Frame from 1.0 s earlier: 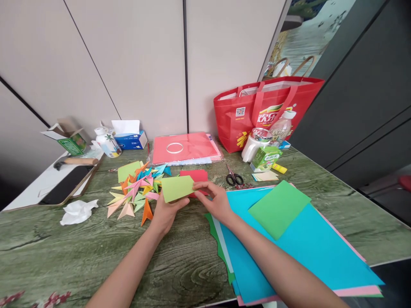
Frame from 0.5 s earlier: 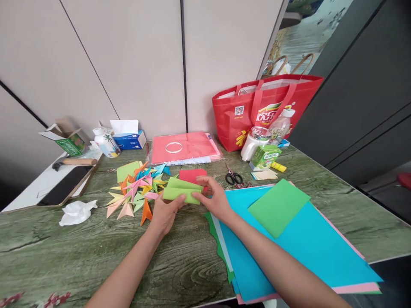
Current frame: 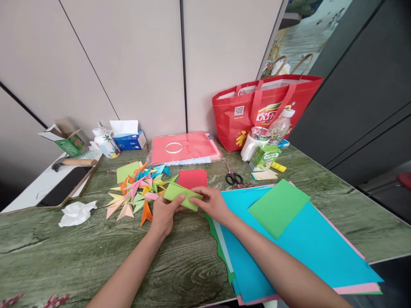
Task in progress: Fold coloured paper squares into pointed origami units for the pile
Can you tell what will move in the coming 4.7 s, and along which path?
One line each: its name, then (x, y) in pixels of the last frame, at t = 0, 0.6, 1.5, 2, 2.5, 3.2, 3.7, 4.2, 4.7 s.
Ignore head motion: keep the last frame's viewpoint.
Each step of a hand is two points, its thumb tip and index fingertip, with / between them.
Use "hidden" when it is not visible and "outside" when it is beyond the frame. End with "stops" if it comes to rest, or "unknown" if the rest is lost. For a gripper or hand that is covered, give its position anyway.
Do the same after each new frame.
light green paper square: (184, 196) (184, 197) (185, 198) (185, 198) (185, 198) (185, 199) (189, 203) stops
left hand: (184, 196)/(180, 190) (178, 190)/(176, 186) (174, 189)/(173, 186) (173, 189)/(172, 186) (173, 189)/(172, 186) (174, 189)/(173, 186) (179, 194)/(180, 190) stops

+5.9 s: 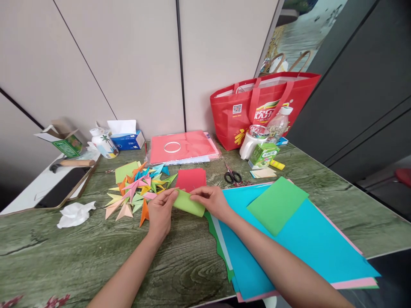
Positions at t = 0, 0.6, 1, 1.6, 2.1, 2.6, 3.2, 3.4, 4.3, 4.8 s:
light green paper square: (188, 204) (189, 195) (189, 195) (190, 195) (191, 199) (193, 199) (193, 209) (192, 205) (188, 194) (184, 192)
left hand: (179, 193)/(178, 189) (188, 198)/(189, 195) (188, 199)/(188, 195) (190, 200)/(190, 194) (185, 198)/(182, 198) (183, 196)/(181, 199) (191, 202)/(191, 203) (187, 200)/(187, 199) (178, 194)/(178, 193) (175, 191)/(174, 192)
right hand: (190, 198)/(189, 197) (194, 193)/(194, 191) (194, 193)/(194, 190) (195, 192)/(194, 190) (194, 194)/(194, 192) (195, 194)/(195, 193) (193, 201)/(192, 203) (192, 201)/(190, 190) (194, 203)/(194, 193) (197, 192)/(196, 187)

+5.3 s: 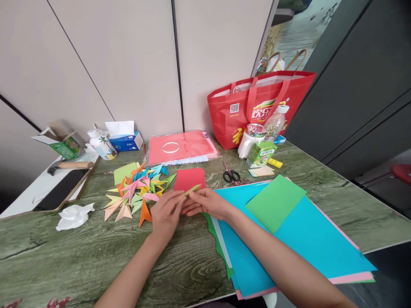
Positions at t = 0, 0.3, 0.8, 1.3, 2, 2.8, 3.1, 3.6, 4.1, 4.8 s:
light green paper square: (191, 191) (191, 194) (190, 199) (191, 209) (187, 200) (189, 202) (187, 201) (187, 194) (190, 191) (188, 196)
left hand: (182, 201)/(186, 196) (192, 203)/(188, 190) (185, 196)/(185, 201) (183, 195)/(184, 200) (179, 192)/(175, 188) (189, 198)/(191, 189) (188, 200)/(187, 189) (184, 198)/(184, 188) (178, 190)/(189, 187) (185, 198)/(184, 191)
right hand: (190, 194)/(184, 201) (192, 193)/(188, 194) (195, 190)/(192, 193) (191, 195)/(193, 201) (192, 197)/(193, 200) (191, 204)/(195, 204) (192, 197)/(196, 198) (200, 187)/(200, 184) (196, 192)/(193, 187) (191, 196)/(189, 187)

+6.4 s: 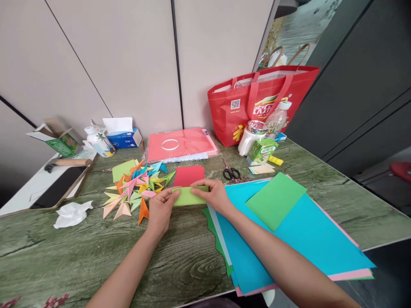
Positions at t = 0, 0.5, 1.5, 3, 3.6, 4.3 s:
left hand: (181, 192)/(181, 186) (182, 193)/(181, 187) (181, 192)/(181, 188) (183, 193)/(183, 186) (190, 200)/(189, 196) (187, 197)/(185, 197)

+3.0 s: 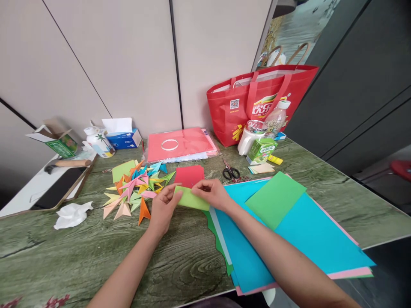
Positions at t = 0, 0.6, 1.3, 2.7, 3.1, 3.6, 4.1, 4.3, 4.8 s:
light green paper square: (191, 198) (188, 197) (191, 194) (185, 197) (186, 192) (188, 191) (188, 191) (188, 190) (189, 188)
left hand: (183, 193)/(182, 186) (190, 199)/(189, 195) (187, 197)/(185, 197) (194, 201)/(195, 199) (199, 204)/(203, 212) (191, 197)/(196, 205) (195, 200)/(199, 209) (196, 200)/(199, 209) (201, 207)/(200, 215)
right hand: (193, 191)/(192, 193) (191, 189)/(192, 191) (194, 188)/(195, 190) (191, 191)/(190, 193) (194, 187)/(193, 189) (195, 185)/(194, 188) stops

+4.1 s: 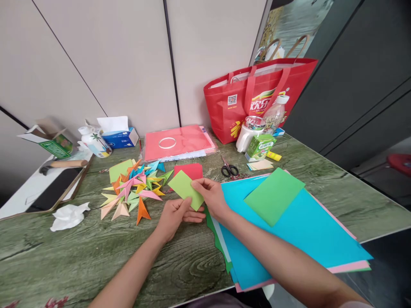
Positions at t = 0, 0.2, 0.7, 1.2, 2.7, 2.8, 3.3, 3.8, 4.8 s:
light green paper square: (186, 190) (186, 189) (187, 187) (197, 176) (181, 183) (182, 182) (180, 181) stops
left hand: (193, 199)/(198, 208) (194, 199)/(197, 208) (199, 206)/(199, 214) (188, 195)/(190, 196) (178, 192)/(179, 179) (178, 196)/(184, 183) (188, 204)/(192, 195) (180, 194)/(171, 176) (179, 192)/(175, 182)
right hand: (194, 184)/(193, 186) (194, 183)/(193, 185) (195, 182)/(194, 185) (205, 173)/(204, 174) (193, 186)/(191, 180) (194, 185)/(192, 182) (193, 186)/(190, 183) (189, 196)/(185, 187) (184, 198)/(195, 175)

